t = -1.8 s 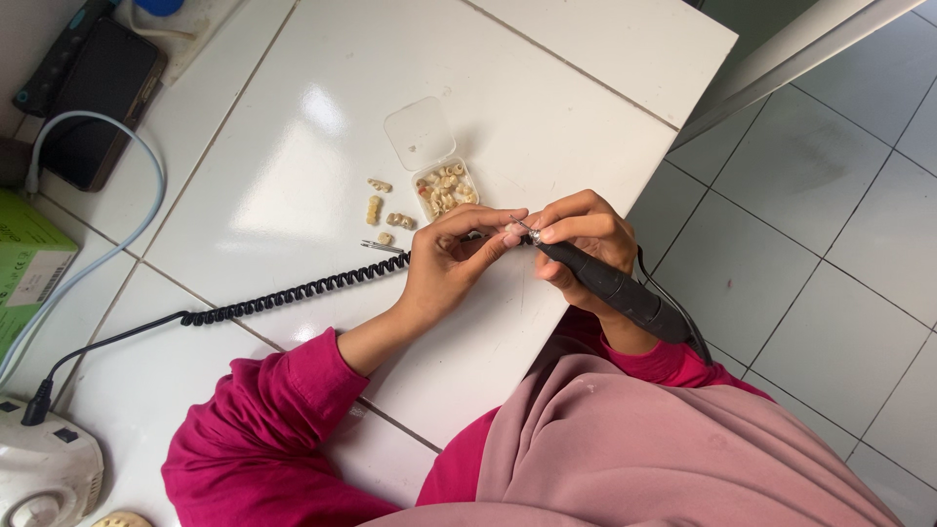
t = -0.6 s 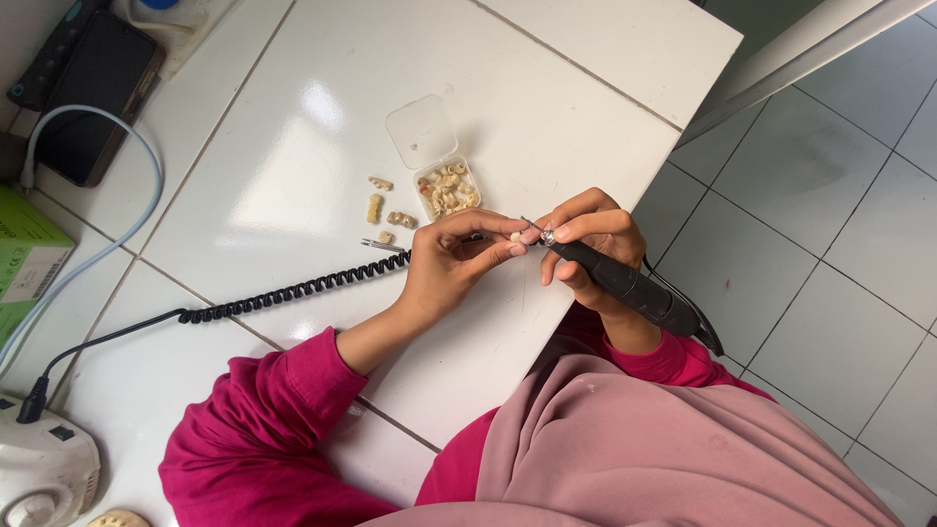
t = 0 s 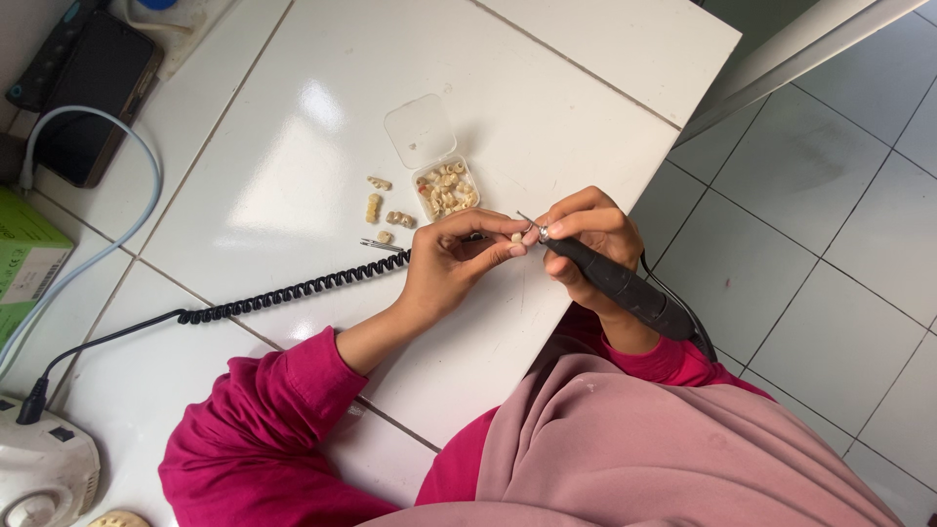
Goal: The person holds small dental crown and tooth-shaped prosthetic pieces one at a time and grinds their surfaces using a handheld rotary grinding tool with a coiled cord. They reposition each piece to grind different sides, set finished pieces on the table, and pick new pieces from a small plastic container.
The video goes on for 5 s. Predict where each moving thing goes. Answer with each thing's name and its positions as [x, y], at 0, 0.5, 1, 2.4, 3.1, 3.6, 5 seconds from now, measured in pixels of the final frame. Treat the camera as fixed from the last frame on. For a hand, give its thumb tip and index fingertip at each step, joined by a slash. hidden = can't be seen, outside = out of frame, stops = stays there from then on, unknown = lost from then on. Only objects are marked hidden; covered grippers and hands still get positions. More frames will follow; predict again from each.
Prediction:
black handheld rotary grinder: [616, 284] [633, 280] [635, 281] [648, 281] stops
right hand: [554, 270]/[556, 228] [565, 259]/[571, 221] [563, 256]/[568, 232] [567, 246]/[571, 237] [569, 248]/[572, 239] [567, 248]/[571, 239] [563, 250]/[564, 243]

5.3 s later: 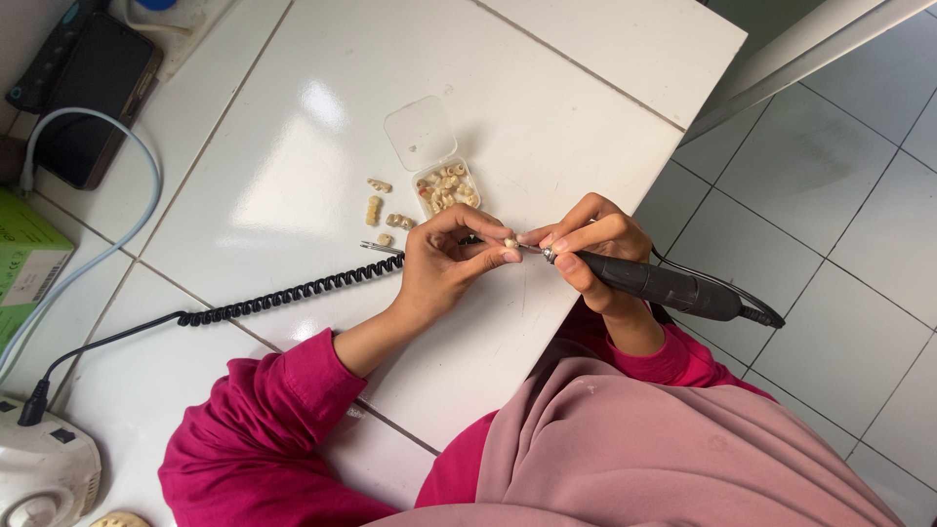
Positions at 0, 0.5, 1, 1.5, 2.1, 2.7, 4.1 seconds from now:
right hand: [562, 248]/[563, 241] [559, 251]/[563, 242] [559, 251]/[562, 244] [562, 246]/[565, 237] [558, 251]/[562, 242] [563, 248]/[567, 241] [586, 233]/[587, 222]

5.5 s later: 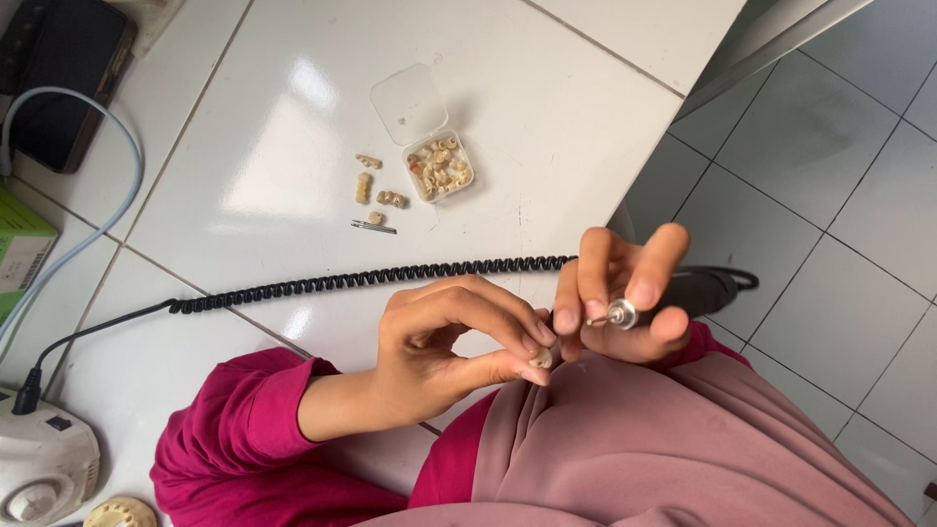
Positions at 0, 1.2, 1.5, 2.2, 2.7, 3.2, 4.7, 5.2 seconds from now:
black handheld rotary grinder: [678, 297] [670, 406] [670, 406] [672, 408] [677, 403] [660, 393] [917, 202] [928, 234]
small ivory dental crown: [540, 359] [533, 393] [535, 394] [545, 400] [550, 388] [536, 338] hidden [587, 297]
left hand: [533, 376]/[520, 344] [529, 411]/[506, 375] [533, 413]/[506, 376] [534, 411]/[518, 382] [539, 395]/[534, 367] [536, 356]/[531, 324] [692, 39]/[672, 61] [571, 314]/[574, 283]
right hand: [685, 323]/[640, 293] [652, 463]/[645, 395] [653, 464]/[644, 395] [661, 460]/[651, 397] [668, 456]/[660, 388] [633, 428]/[638, 358] [934, 150]/[853, 125] [910, 197]/[841, 169]

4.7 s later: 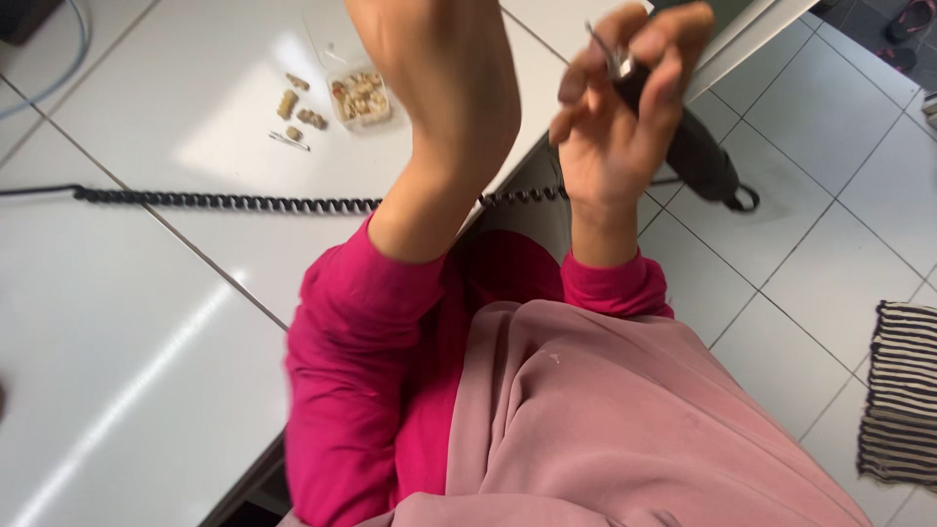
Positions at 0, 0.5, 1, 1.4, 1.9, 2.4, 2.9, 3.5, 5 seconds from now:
black handheld rotary grinder: [678, 132] [683, 159] [645, 165] [544, 206] [510, 215] [508, 211] [540, 235] [539, 243] [533, 247]
small ivory dental crown: hidden [396, 168] [397, 172] [403, 210] [391, 216] [401, 209] [425, 211] [418, 233] [413, 250]
left hand: outside [373, 173]/[390, 156] [387, 176]/[393, 166] [394, 213]/[398, 203] [383, 220]/[389, 213] [395, 212]/[394, 207] [418, 213]/[413, 208] [425, 237]/[402, 232] [403, 250]/[408, 242]
right hand: [676, 76]/[637, 64] [658, 114]/[626, 99] [576, 147]/[566, 136] [460, 196]/[468, 182] [430, 203]/[438, 193] [428, 198]/[438, 187] [468, 217]/[477, 203] [461, 229]/[468, 215] [452, 240]/[461, 232]

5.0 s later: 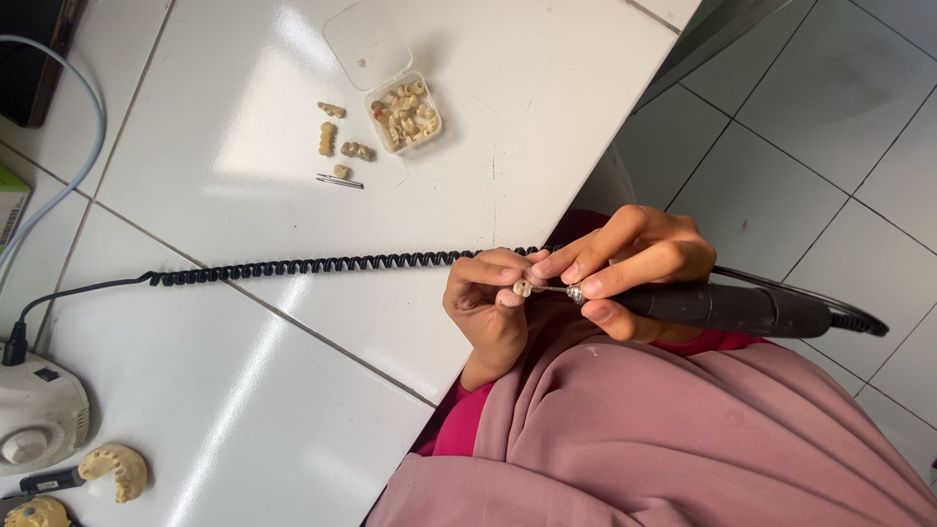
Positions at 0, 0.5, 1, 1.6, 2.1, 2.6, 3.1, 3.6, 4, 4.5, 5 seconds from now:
black handheld rotary grinder: [701, 305] [697, 310] [695, 310] [694, 308] [690, 302] [690, 292] [687, 302] [689, 289] [667, 317] [679, 302] [680, 300]
left hand: [513, 295]/[511, 276] [511, 294]/[510, 278] [510, 293]/[506, 276] [508, 292]/[504, 278] [509, 297]/[505, 282] [508, 301]/[504, 283] [507, 295]/[502, 281] [516, 293]/[498, 288] [515, 285]/[497, 282] [523, 284]/[496, 292] [528, 285]/[501, 297]
right hand: [587, 297]/[598, 289] [579, 300]/[591, 292] [578, 302]/[588, 292] [578, 300]/[587, 289] [575, 294]/[586, 286] [582, 294]/[588, 285] [574, 294]/[582, 285] [619, 308]/[603, 279] [580, 332]/[577, 295] [579, 293]/[585, 281] [573, 284]/[583, 276]

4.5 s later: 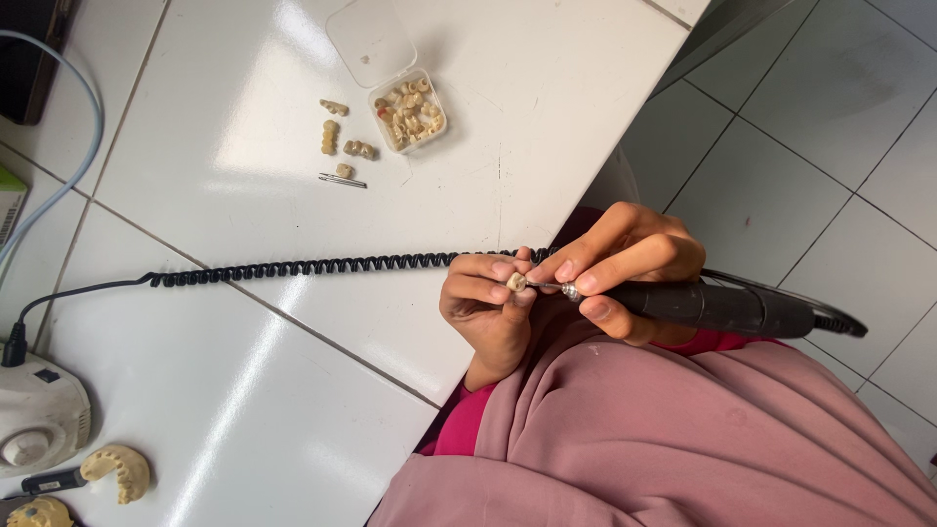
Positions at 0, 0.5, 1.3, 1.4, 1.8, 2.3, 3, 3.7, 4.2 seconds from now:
black handheld rotary grinder: [691, 305] [691, 303] [691, 301] [691, 301] [691, 301] [688, 300] [688, 302] [678, 289] [665, 228]
small ivory dental crown: [515, 281] [519, 285] [521, 284] [521, 284] [521, 284] [516, 281] [520, 282] [508, 273] [508, 256]
left hand: [528, 284]/[501, 292] [534, 285]/[506, 297] [536, 283]/[511, 294] [535, 283]/[511, 294] [535, 283]/[511, 294] [528, 282]/[505, 290] [531, 283]/[509, 293] [517, 275]/[494, 281] [518, 259]/[490, 266]
right hand: [588, 295]/[594, 283] [581, 286]/[592, 278] [579, 282]/[590, 274] [578, 282]/[589, 274] [578, 280]/[589, 272] [574, 281]/[585, 273] [577, 282]/[587, 274] [586, 281]/[586, 263] [580, 220]/[567, 208]

